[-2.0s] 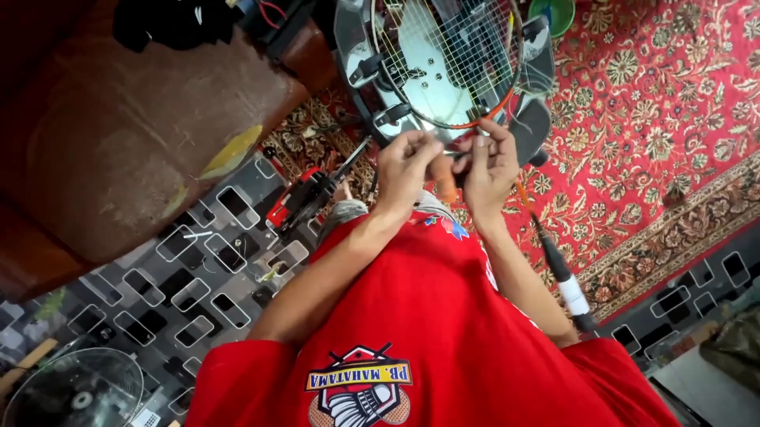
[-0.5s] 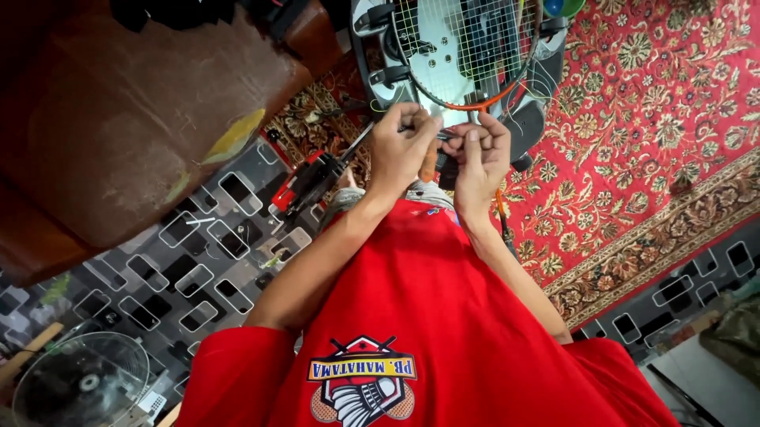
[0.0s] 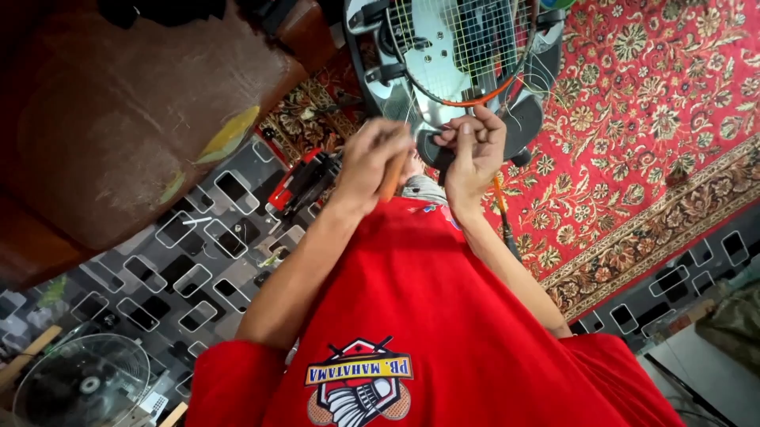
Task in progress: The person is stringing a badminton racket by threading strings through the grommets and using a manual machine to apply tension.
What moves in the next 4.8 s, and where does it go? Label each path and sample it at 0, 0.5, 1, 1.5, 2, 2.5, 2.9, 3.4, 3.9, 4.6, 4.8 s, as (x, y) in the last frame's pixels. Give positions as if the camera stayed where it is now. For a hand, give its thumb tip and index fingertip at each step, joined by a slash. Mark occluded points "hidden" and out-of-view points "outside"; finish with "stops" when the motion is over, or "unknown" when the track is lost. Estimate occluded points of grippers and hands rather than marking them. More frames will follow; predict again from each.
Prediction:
orange badminton racket: (465, 55) (456, 56) (460, 48) (459, 49) (471, 49) (468, 46) (462, 46) (456, 45) (450, 46) (446, 40) (446, 33)
stringing machine turntable: (454, 69) (454, 69) (454, 69) (454, 69) (454, 69) (454, 69) (454, 69) (451, 52) (452, 47) (441, 38) (437, 35)
orange-handled stringing hook tool: (393, 173) (408, 274) (427, 154) (438, 169) (425, 148) (439, 185) (387, 126) (409, 93) (392, 114) (334, 174) (324, 186)
yellow-green racket string: (532, 88) (439, 148) (526, 76) (525, 79) (532, 78) (529, 78) (522, 76) (528, 65) (528, 67) (405, 97) (397, 105)
left hand: (409, 135)/(406, 130) (384, 269)/(393, 268) (444, 119)/(429, 113) (456, 132)/(447, 127) (422, 105)/(422, 97) (455, 152)/(452, 134) (408, 112)/(410, 105) (420, 94)/(416, 84) (415, 79)/(419, 92) (354, 142)/(362, 137) (333, 174)/(346, 162)
right hand: (467, 124)/(478, 107) (467, 121)/(476, 106) (461, 126)/(467, 108) (462, 124)/(465, 107) (462, 125)/(468, 109) (460, 120)/(465, 103) (468, 105)/(475, 86) (472, 99)/(481, 80) (473, 100)/(479, 84) (450, 93)/(456, 89) (459, 89)/(465, 90)

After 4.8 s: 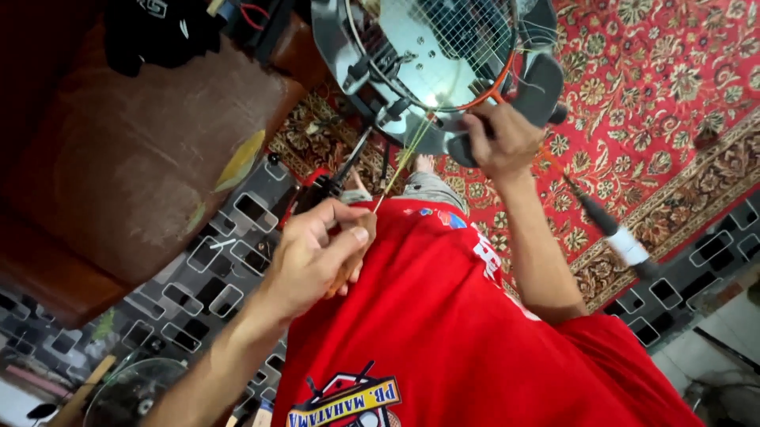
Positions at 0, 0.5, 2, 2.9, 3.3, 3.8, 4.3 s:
orange-handled stringing hook tool: (354, 247) (414, 228) hidden hidden hidden (500, 61) (486, 98)
yellow-green racket string: (406, 157) (454, 139) (440, 147) (461, 130) (466, 136) (464, 138) (470, 132)
left hand: (360, 235)/(370, 218) (419, 240)/(424, 221) (429, 208)/(419, 203) (421, 148)/(421, 137) (501, 78)/(497, 66) (516, 64)/(513, 57) (505, 68)/(506, 74)
right hand: (466, 111)/(472, 109) (475, 112)/(466, 105) (487, 166)/(475, 145) (486, 120)/(474, 115) (481, 145)/(472, 134) (476, 147)/(470, 142) (477, 141)/(477, 135)

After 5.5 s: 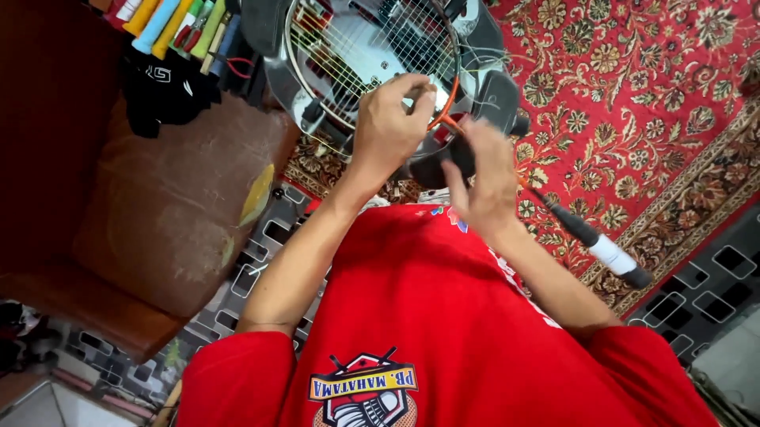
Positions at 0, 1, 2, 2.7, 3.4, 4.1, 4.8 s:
stringing machine turntable: (382, 69) (385, 71) (364, 81) stops
orange-handled stringing hook tool: (420, 97) (387, 157) (337, 156) (415, 166) (453, 114) (502, 229) (414, 179)
yellow-green racket string: (338, 140) (325, 59) (456, 86) (447, 78) (455, 83) (463, 87) (463, 115)
left hand: (429, 96)/(433, 89) (404, 97)/(410, 108) (345, 152)/(342, 133) (407, 142)/(411, 128) (433, 91)/(441, 72) (507, 191)/(503, 182) (427, 179)/(418, 162)
right hand: (448, 162)/(466, 123) (437, 162)/(447, 129) (491, 60)/(489, 47) (451, 87)/(455, 53) (474, 37)/(498, 16) (487, 42)/(484, 31) (442, 178)/(461, 173)

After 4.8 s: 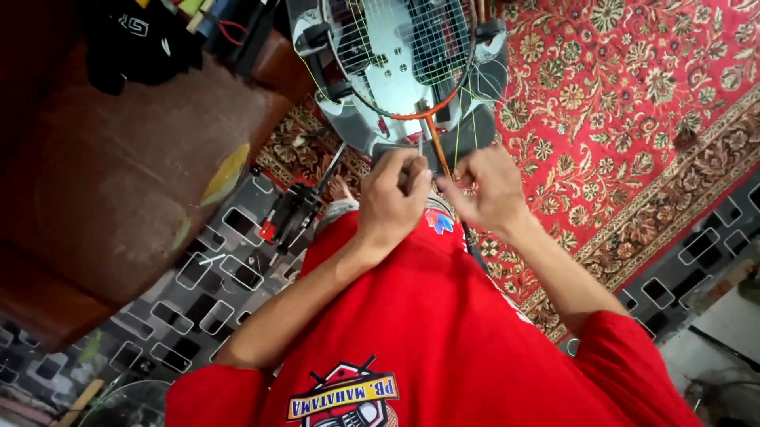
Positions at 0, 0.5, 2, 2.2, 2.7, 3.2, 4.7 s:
orange badminton racket: (404, 62) (402, 66) (413, 61) (409, 64) (416, 62) (417, 57) (429, 54)
stringing machine turntable: (398, 69) (395, 78) (414, 72) (413, 66) (422, 61) (426, 59) (440, 56)
orange-handled stringing hook tool: (416, 172) (375, 152) (429, 88) (435, 116) (427, 135) (438, 131) hidden
left hand: (429, 173)/(423, 155) (387, 147)/(378, 133) (446, 92)/(443, 101) (453, 88)/(450, 99) (454, 105)/(450, 109) (453, 111)/(449, 115) (460, 90)/(462, 90)
right hand: (441, 176)/(459, 175) (438, 189)/(462, 178) (430, 192)/(448, 181) (428, 191)/(446, 182) (426, 193)/(446, 184) (428, 190)/(450, 185) (442, 189)/(460, 177)

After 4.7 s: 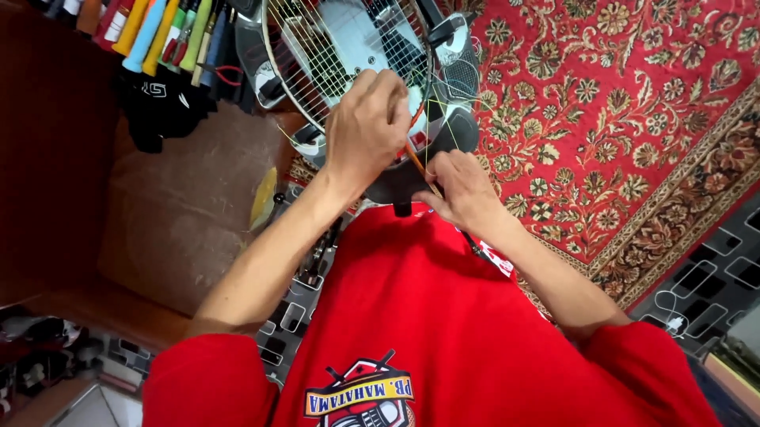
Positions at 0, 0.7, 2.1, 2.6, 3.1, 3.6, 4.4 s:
orange badminton racket: (354, 66) (358, 62) (341, 68) (337, 85) (346, 85) (337, 90) (357, 87)
stringing machine turntable: (354, 76) (359, 74) (344, 78) (341, 92) (351, 95) (342, 101) (343, 75)
orange-handled stringing hook tool: hidden (390, 90) (300, 146) (293, 164) (346, 190) (306, 250) (320, 298)
yellow-green racket string: (442, 119) (442, 117) (416, 92) (388, 91) (394, 91) (304, 179) (332, 194)
left hand: (397, 95)/(398, 96) (398, 89)/(396, 88) (310, 134)/(315, 125) (301, 155)/(303, 147) (337, 159)/(337, 157) (299, 224)/(309, 219) (324, 277)/(333, 269)
right hand: (417, 194)/(432, 179) (420, 194)/(434, 178) (399, 195)/(416, 159) (386, 190)/(386, 176) (381, 183)/(384, 157) (373, 181)/(398, 140) (327, 186)/(337, 181)

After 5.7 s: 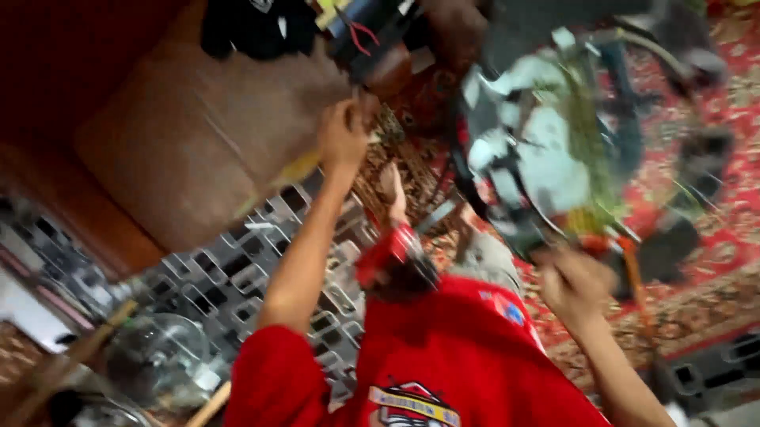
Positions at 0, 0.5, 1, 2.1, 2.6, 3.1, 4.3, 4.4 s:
yellow-green racket string: (576, 219) (641, 289) (558, 249) (548, 259) (553, 262) (553, 262) (552, 259) (543, 254)
red-handled cutting pliers: hidden hidden outside (667, 216) (661, 217) (663, 219) (706, 226) (727, 213)
left hand: (357, 114)/(354, 106) (381, 53)/(343, 15) outside (625, 204)/(642, 189) (625, 199)/(631, 185) (625, 201)/(621, 187) (652, 202)/(666, 193) (685, 197)/(704, 186)
right hand: (548, 260)/(538, 261) (583, 331)/(583, 325) (530, 275)/(539, 269) (521, 288)/(518, 282) (524, 291)/(517, 284) (524, 290)/(514, 282) (523, 294)/(523, 294) (515, 300)/(513, 297)

